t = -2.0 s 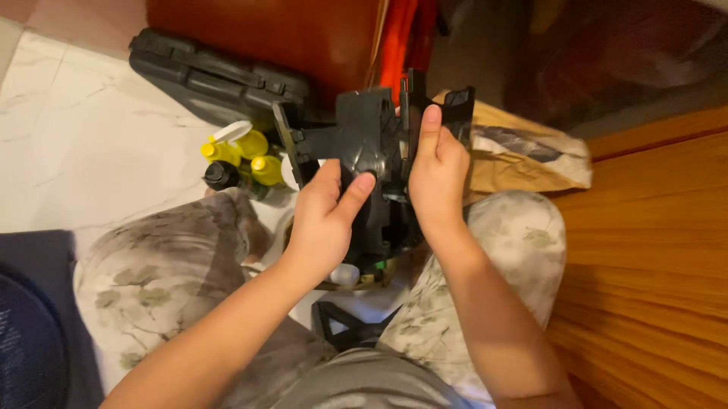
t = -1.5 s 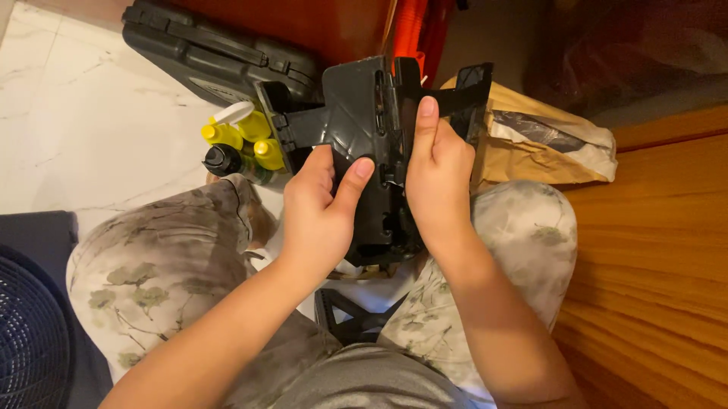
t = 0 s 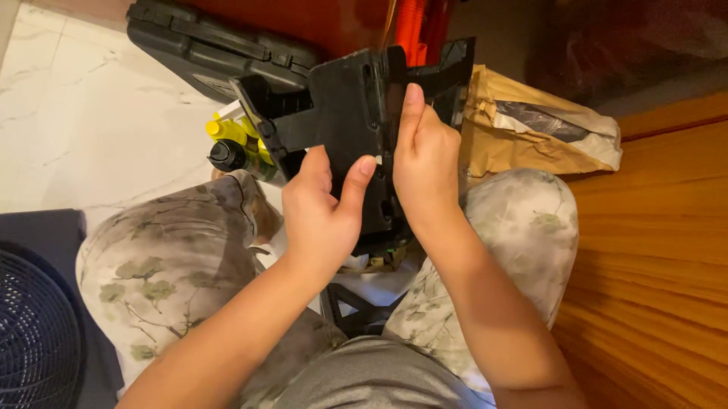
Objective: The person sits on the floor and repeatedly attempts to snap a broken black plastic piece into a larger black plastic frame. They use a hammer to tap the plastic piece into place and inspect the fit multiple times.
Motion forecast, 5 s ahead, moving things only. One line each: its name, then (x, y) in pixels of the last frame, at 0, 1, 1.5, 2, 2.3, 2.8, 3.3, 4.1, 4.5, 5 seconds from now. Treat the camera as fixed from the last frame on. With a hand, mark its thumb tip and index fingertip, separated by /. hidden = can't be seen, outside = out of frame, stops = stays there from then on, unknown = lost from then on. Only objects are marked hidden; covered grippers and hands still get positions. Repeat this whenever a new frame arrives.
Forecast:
black plastic folding stool: (364, 142) (376, 140) (382, 144) (381, 149) (373, 147) (362, 152) (368, 140) (372, 154) (370, 147) (365, 145)
left hand: (368, 158)/(335, 182) (370, 173)/(344, 189) (372, 178)/(339, 195) (376, 176)/(347, 180) (379, 181)/(348, 198) (390, 186)/(343, 205) (381, 176)/(324, 182) (380, 162)/(339, 170) (372, 155)/(336, 165) (370, 153)/(331, 160)
right hand: (414, 92)/(406, 135) (427, 99)/(416, 136) (413, 107)/(412, 145) (412, 112)/(408, 151) (411, 104)/(411, 149) (397, 109)/(399, 153) (373, 211)/(400, 150) (385, 175)/(397, 155) (375, 183)/(402, 150) (365, 205)/(383, 140)

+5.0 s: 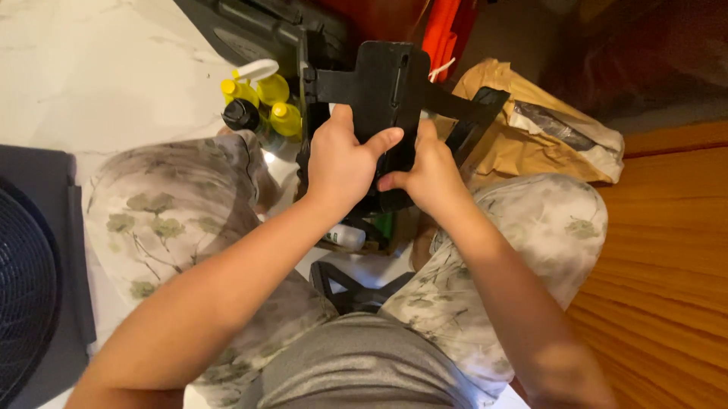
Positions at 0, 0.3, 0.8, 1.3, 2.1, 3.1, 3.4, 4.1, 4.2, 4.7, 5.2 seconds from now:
black plastic folding stool: (392, 125) (390, 123) (403, 113) (391, 123) (376, 87) (395, 92) (359, 74) (372, 108) (348, 115) (317, 128) (374, 125)
left hand: (399, 132)/(359, 134) (394, 126)/(356, 139) (398, 111)/(379, 117) (386, 105)/(368, 139) (381, 83)/(366, 128) (387, 93)/(365, 114) (386, 112)/(350, 84) (342, 152)/(314, 178) (341, 158)/(311, 179) (349, 163)/(334, 156) (351, 118)/(327, 98)
right hand: (381, 185)/(408, 124) (383, 179)/(411, 132) (385, 171)/(405, 117) (437, 93)/(415, 121) (438, 70)/(411, 80) (404, 129)/(410, 91) (416, 114)/(436, 97) (376, 235)/(394, 266) (382, 222)/(402, 245) (390, 148)/(381, 153) (407, 157)/(405, 143)

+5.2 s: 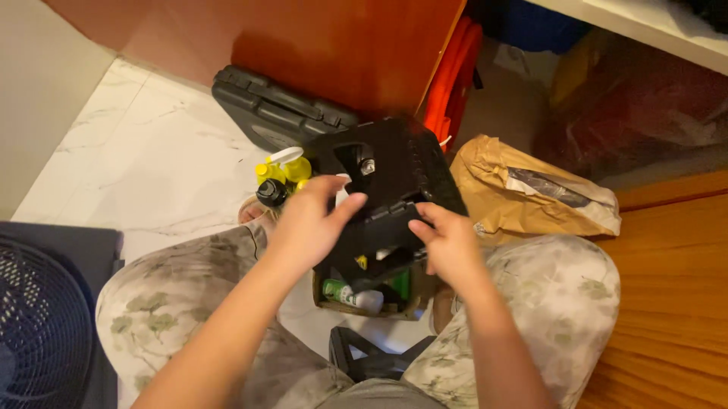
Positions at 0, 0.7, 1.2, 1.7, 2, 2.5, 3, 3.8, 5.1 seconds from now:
black plastic folding stool: (381, 199) (353, 191) (382, 163) (387, 170) (387, 175) (366, 188) (403, 209) (411, 223) (436, 172)
left hand: (361, 195)/(341, 179) (381, 190)/(363, 200) (394, 200)/(380, 198) (395, 198)/(379, 203) (402, 198)/(377, 214) (389, 181)/(372, 190) (370, 181)/(389, 192) (377, 190)/(400, 204) (373, 181)/(386, 184)
right hand: (411, 224)/(409, 212) (414, 195)/(411, 194) (392, 194)/(427, 192) (394, 188)/(430, 192) (420, 192)/(435, 180) (440, 190)/(464, 178) (460, 190)/(493, 155) (440, 210)/(479, 161) (514, 229)/(491, 220)

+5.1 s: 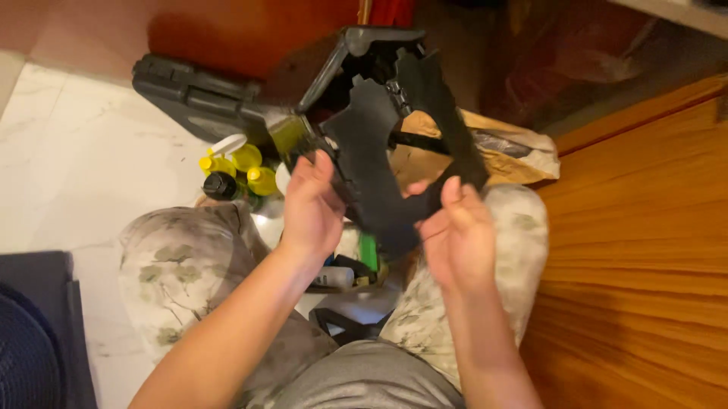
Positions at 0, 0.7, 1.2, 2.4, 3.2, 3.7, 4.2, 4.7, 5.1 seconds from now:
black plastic folding stool: (381, 136) (410, 218) (411, 222) (404, 230) (406, 222) (413, 222) (412, 221) (414, 219) (405, 215)
left hand: (322, 153)/(337, 156) (375, 241)/(335, 246) (395, 214)/(360, 199) (401, 293)/(378, 259) (372, 231)/(372, 248) (384, 239)/(373, 251) (392, 243)/(391, 237) (404, 250)/(402, 237) (380, 230)/(392, 237)
right hand: (460, 179)/(439, 175) (443, 274)/(446, 249) (434, 256)/(445, 248) (410, 234)/(427, 214) (383, 218)/(392, 215) (380, 251)/(398, 225) (377, 244)/(407, 231) (398, 225)/(411, 208) (417, 234)/(427, 236)

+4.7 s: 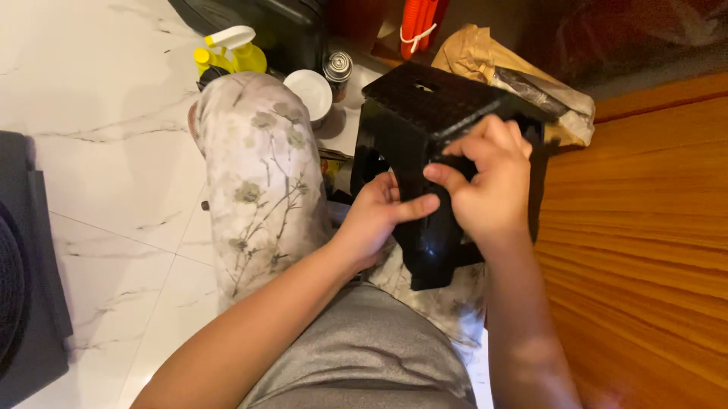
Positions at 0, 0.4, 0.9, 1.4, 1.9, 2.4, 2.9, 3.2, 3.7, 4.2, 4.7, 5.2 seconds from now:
black plastic folding stool: (446, 168) (439, 162) (430, 146) (424, 123) (414, 116) (425, 157) (433, 167) (444, 170) (430, 173) (424, 176) (440, 176) (436, 174)
claw hammer with wooden handle: hidden (190, 224) (190, 224) (190, 224) (184, 228) (223, 207) (362, 197) (354, 198) (382, 221) (370, 247) (310, 254) (316, 232)
left hand: (429, 203)/(426, 186) (406, 176)/(415, 186) (406, 166)/(391, 187) (164, 174)/(169, 180) (227, 234)/(222, 238) (253, 243)/(241, 230) (321, 230)/(334, 230) (300, 229)/(324, 228) (294, 243)/(305, 233) (305, 258)/(313, 241) (274, 261)/(288, 255) (292, 254)/(297, 246)
right hand: (427, 172)/(448, 154) (454, 188)/(460, 190) (415, 168)/(452, 173) (410, 151)/(452, 147) (417, 143)/(448, 140) (424, 169)/(441, 163) (435, 180)/(425, 165) (458, 190)/(436, 172) (415, 191)/(412, 192) (410, 196)/(424, 219) (403, 212)/(421, 212) (393, 225)/(407, 206)

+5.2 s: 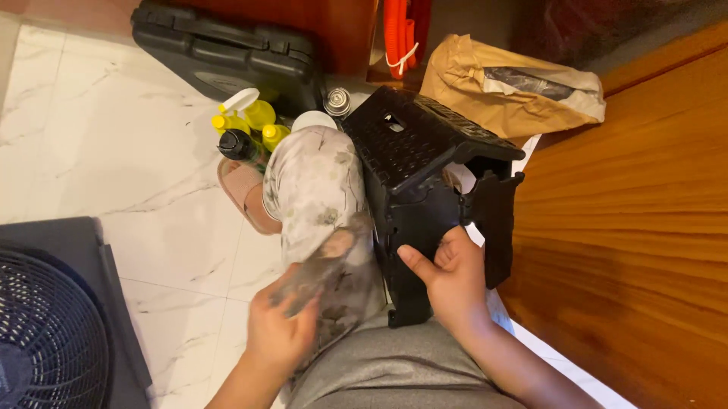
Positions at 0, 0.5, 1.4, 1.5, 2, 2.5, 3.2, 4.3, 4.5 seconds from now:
claw hammer with wooden handle: (307, 286) (304, 258) (315, 266) (272, 278) (358, 274) (315, 254) (367, 179) (367, 176) (359, 172)
left hand: (313, 294)/(317, 286) (320, 287)/(322, 268) (320, 282)/(314, 286) (282, 281)/(294, 307) (357, 278)/(348, 267) (329, 257)/(333, 244) (398, 209)/(378, 190) (413, 198)/(380, 175) (403, 195)/(370, 166)
right hand: (402, 251)/(414, 230) (405, 249)/(444, 261) (400, 248)/(434, 251) (402, 248)/(434, 252) (398, 252)/(428, 255) (392, 246)/(430, 245) (407, 223)/(432, 214) (422, 215)/(449, 223) (482, 198)/(491, 189)

